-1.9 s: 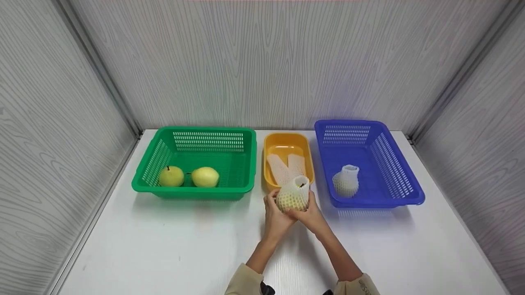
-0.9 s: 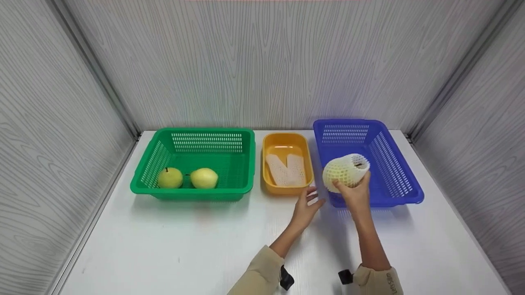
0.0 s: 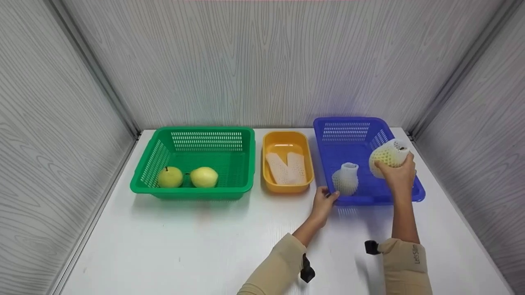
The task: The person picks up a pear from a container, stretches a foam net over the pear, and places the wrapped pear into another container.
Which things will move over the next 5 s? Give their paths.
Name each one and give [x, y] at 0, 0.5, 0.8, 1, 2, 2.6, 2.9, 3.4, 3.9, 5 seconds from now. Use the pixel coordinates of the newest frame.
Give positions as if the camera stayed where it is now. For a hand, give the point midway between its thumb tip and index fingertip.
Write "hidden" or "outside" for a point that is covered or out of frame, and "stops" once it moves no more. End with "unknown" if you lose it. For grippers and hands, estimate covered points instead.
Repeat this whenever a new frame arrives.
pear in white foam net: [388, 159] [376, 176] [374, 179] stops
left hand: [331, 187] [331, 186] [332, 186] [332, 186] [332, 186] [309, 185] [273, 182] [238, 184] [222, 168] [205, 163]
right hand: [388, 151] [374, 167] [373, 170] unknown

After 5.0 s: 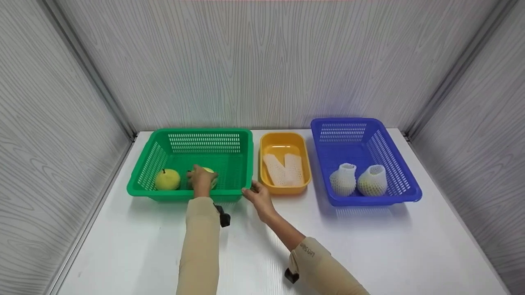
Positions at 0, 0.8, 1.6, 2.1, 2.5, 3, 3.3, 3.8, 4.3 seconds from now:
yellow pear: [203, 179] [215, 164] [253, 167] [271, 181] [285, 189] [289, 200] [289, 208] stops
left hand: [202, 165] [214, 151] [253, 158] [268, 171] [274, 182] [280, 195] [283, 203] stops
right hand: [241, 180] [242, 180] [264, 169] [279, 175] [293, 180] [295, 191] [291, 200] stops

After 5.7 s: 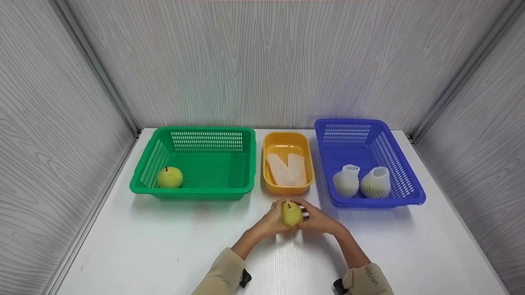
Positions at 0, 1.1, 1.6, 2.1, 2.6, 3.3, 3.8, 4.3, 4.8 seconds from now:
white foam net: [279, 169] [279, 169] [279, 169] [279, 169] [285, 163] [290, 162] [295, 170] stops
left hand: [288, 210] [265, 182] [263, 174] [264, 174] [264, 173] [264, 174] [265, 175] [275, 182] [284, 179]
right hand: [290, 209] [299, 180] [287, 167] [288, 170] [294, 163] [300, 168] [301, 176] stops

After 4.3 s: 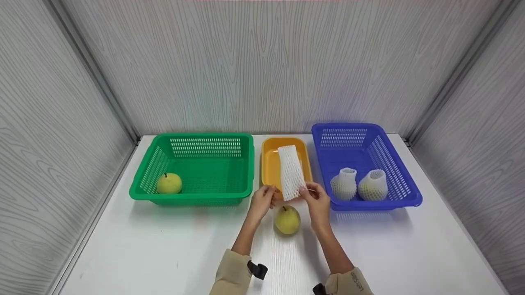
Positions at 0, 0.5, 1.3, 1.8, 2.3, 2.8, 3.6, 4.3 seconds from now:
white foam net: [291, 172] [293, 172] [291, 187] [288, 202] [287, 210] [289, 209] [291, 209] [290, 214]
left hand: [274, 186] [282, 183] [279, 184] [273, 194] [271, 205] [274, 204] [282, 207] [281, 214]
right hand: [298, 182] [296, 182] [299, 184] [301, 194] [298, 203] [297, 204] [289, 204] [291, 213]

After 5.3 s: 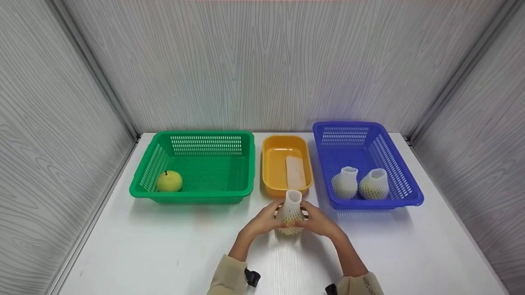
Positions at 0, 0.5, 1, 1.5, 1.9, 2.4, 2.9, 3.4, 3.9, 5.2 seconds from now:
yellow pear: [290, 220] [289, 219] [289, 218] [290, 219] [290, 217] [294, 206] [297, 196] [293, 192] [293, 190] [288, 193]
white foam net: [290, 213] [290, 215] [289, 216] [290, 218] [290, 216] [294, 204] [297, 192] [293, 189] [293, 187] [288, 192]
left hand: [286, 207] [284, 211] [283, 214] [283, 215] [283, 212] [284, 204] [285, 193] [279, 189] stops
right hand: [290, 208] [290, 211] [290, 214] [291, 216] [291, 214] [296, 202] [299, 193] [302, 187] [308, 183] [297, 188]

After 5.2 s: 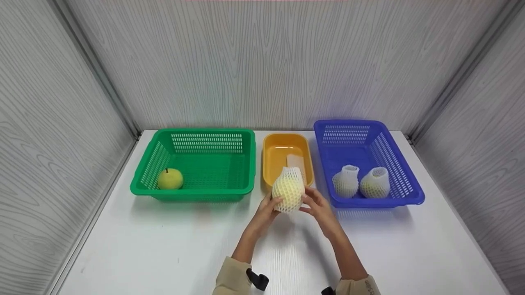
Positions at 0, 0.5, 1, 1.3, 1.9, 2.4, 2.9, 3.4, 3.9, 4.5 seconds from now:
right hand: [298, 186] [301, 188] [304, 187] [305, 189] [308, 191] [307, 190] [300, 193] stops

